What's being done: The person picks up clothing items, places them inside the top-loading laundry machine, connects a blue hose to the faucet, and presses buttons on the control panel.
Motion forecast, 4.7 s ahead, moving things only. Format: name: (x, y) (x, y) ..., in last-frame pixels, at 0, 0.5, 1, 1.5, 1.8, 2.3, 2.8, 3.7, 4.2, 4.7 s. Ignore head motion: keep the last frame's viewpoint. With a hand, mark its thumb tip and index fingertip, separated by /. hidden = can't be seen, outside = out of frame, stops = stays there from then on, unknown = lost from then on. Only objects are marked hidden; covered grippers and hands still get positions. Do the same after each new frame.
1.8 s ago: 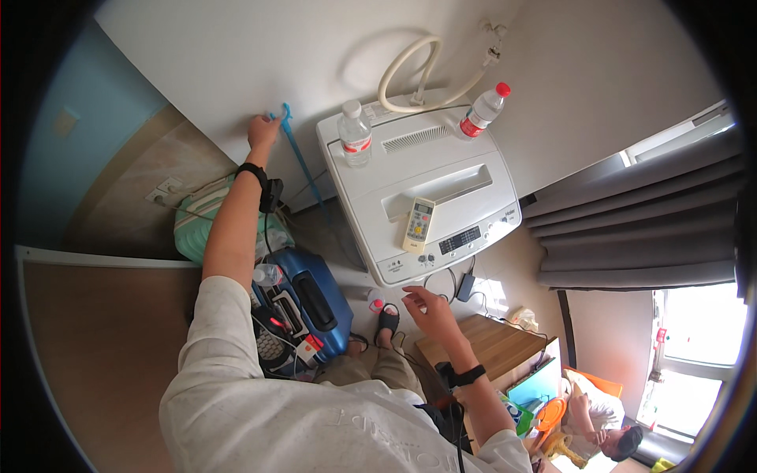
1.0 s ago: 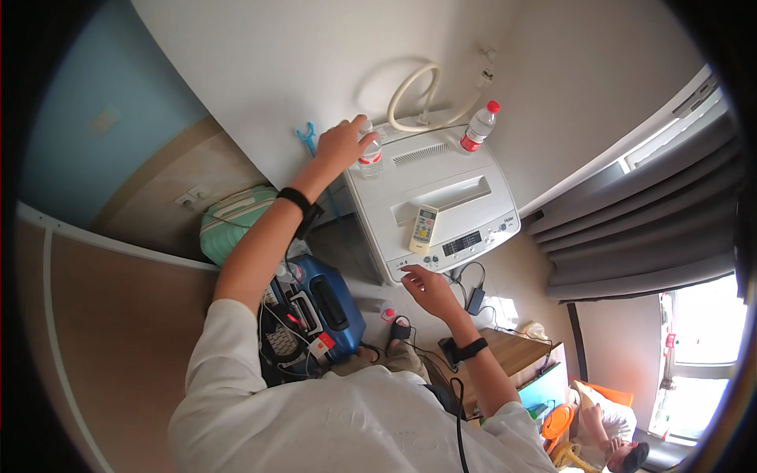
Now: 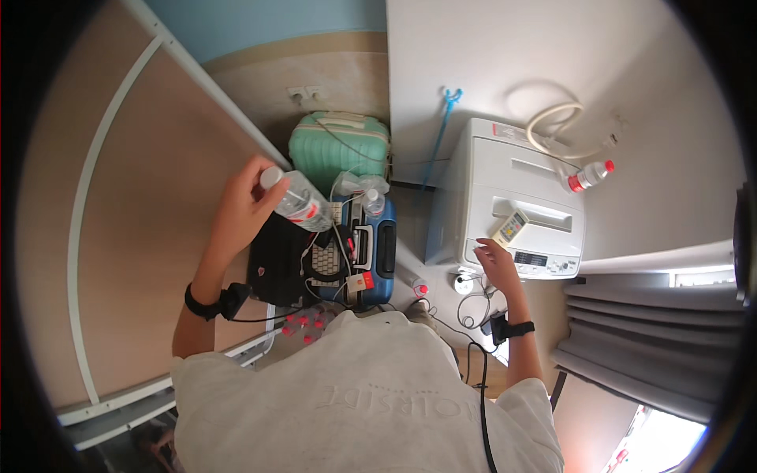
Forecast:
white-capped water bottle: (300, 201) (246, 219) (257, 217) (260, 222) (260, 219) stops
red-capped water bottle: (589, 176) (589, 176) (589, 176) (589, 176) (589, 176) (589, 176) (582, 176) (438, 240) (336, 249) (263, 251)
left hand: (287, 177)/(275, 177) (235, 209)/(229, 209) (247, 210)/(241, 205) (252, 213)/(246, 210) (251, 209)/(244, 204) (228, 214)/(227, 228) (225, 227)/(226, 238) (429, 266)/(433, 209) (351, 264)/(338, 230) (277, 252)/(262, 241)
right hand: (478, 248)/(479, 239) (464, 239)/(465, 231) (472, 250)/(474, 242) (504, 228)/(508, 218) (576, 208)/(587, 201) (601, 168)/(624, 168) (595, 157)/(604, 154) (448, 241)/(452, 218) (332, 246)/(331, 227) (393, 213)/(377, 195)

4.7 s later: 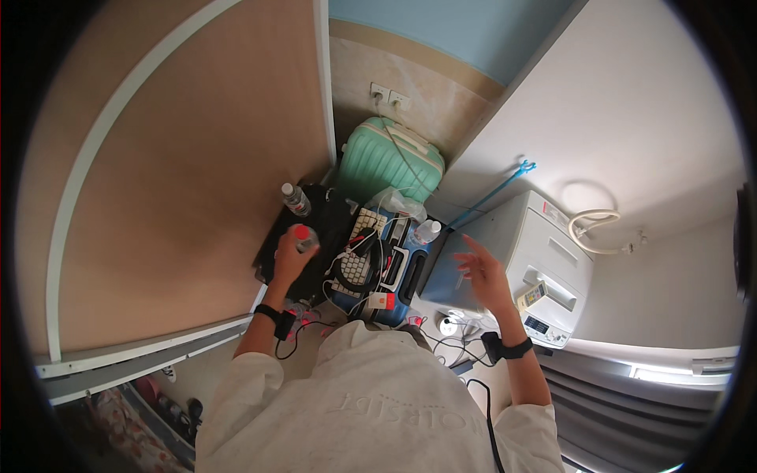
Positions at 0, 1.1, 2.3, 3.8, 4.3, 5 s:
red-capped water bottle: (304, 239) (278, 224) stops
cream remote control: (531, 296) (531, 296) (453, 263) (329, 239) (333, 239) (323, 239)
left hand: (317, 246)/(304, 228) (275, 232)/(273, 233) (413, 277)/(415, 267) (335, 241)/(325, 231) (335, 246)/(328, 227) (327, 242)/(319, 228)
right hand: (472, 258)/(464, 236) (552, 287)/(566, 278) (450, 284)/(472, 245) (451, 296)/(465, 266) (458, 300)/(471, 276) (470, 300)/(483, 277)

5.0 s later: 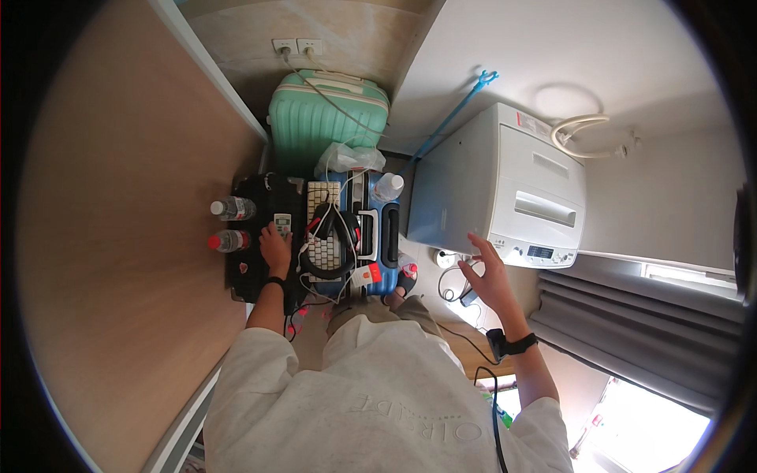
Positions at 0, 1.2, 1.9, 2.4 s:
cream remote control: (282, 229) (301, 237) stops
left hand: (288, 231)/(273, 221) (310, 206)/(306, 198) (465, 245)/(464, 238) (451, 245)/(449, 238)
right hand: (462, 261)/(470, 230) (537, 237)/(550, 226) (518, 227)/(530, 211) (523, 231)/(534, 212)

